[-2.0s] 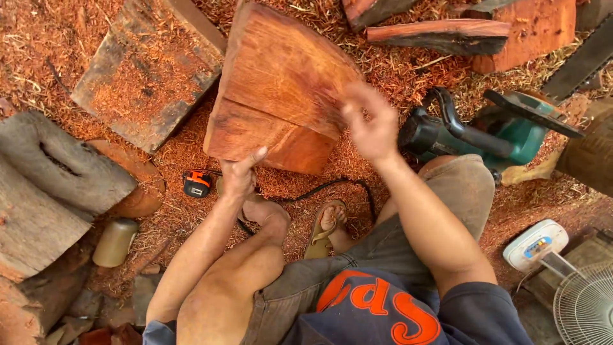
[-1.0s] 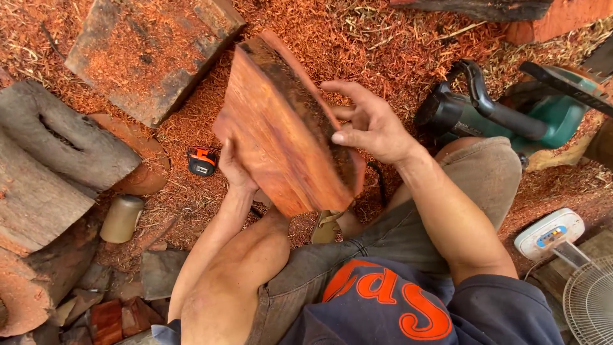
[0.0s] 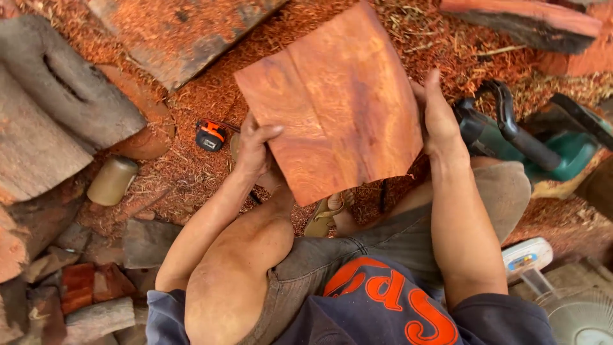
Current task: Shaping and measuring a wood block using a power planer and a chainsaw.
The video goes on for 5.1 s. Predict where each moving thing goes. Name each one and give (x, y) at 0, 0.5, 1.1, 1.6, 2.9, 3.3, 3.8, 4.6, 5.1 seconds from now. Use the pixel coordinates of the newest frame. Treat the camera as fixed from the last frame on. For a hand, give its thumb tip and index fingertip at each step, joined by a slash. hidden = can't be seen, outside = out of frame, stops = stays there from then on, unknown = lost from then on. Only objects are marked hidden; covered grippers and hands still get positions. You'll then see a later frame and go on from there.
reddish wood slab: (333, 105) (307, 106) (303, 103) (302, 103) (334, 92) (386, 94) (407, 78) (359, 88) (314, 75)
left hand: (277, 128)/(271, 101) (259, 133)/(254, 91) (258, 137)/(252, 90) (253, 133)/(251, 89) (293, 127)/(302, 99) (356, 169)/(362, 107) (372, 180)/(383, 130) (316, 144)/(323, 58) (279, 129)/(267, 67)
right hand: (423, 82)/(395, 78) (404, 92)/(386, 82) (398, 99)/(382, 80) (403, 94)/(387, 80) (412, 83)/(402, 67) (429, 76)/(410, 55) (412, 95)/(399, 69) (415, 83)/(389, 70) (396, 83)/(381, 72)

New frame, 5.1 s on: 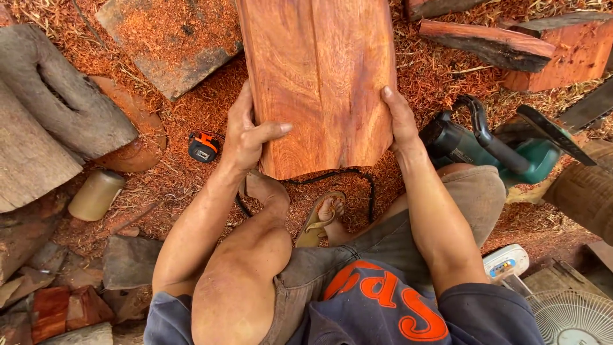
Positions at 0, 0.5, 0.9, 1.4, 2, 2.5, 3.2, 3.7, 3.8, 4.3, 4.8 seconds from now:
reddish wood slab: (321, 77) (338, 71) (318, 79) (261, 37) outside stops
black and orange tape measure: (203, 148) (203, 148) (203, 148) (203, 148) (203, 148) (203, 147) (265, 178) (190, 175) (156, 159) (125, 92) (128, 95)
left hand: (286, 128)/(272, 71) (285, 85)/(281, 51) (277, 155)/(273, 120) (271, 135)/(268, 130) (197, 70)/(131, 51) (202, 142)/(190, 130) (270, 200)/(260, 145) (197, 175)/(205, 155) (172, 150)/(182, 130) (126, 42)/(134, 56) (126, 51)/(139, 47)
right hand: (389, 91)/(372, 83) (419, 86)/(391, 80) (408, 91)/(399, 43) unknown

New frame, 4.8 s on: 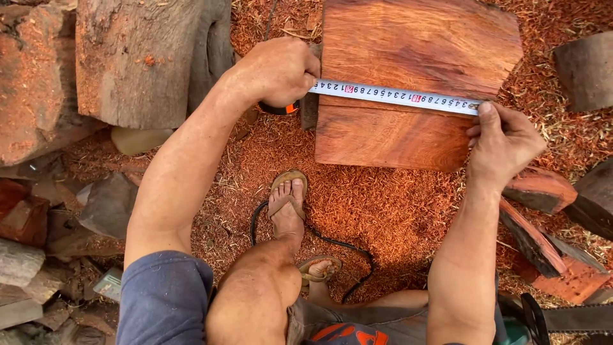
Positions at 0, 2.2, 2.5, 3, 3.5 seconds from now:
black and orange tape measure: (279, 105) (340, 217) (270, 141) (275, 117) (272, 117)
left hand: (308, 80)/(314, 81) (351, 185)/(355, 192) (298, 119)/(296, 124) (306, 91)/(306, 90) (309, 90)/(305, 90)

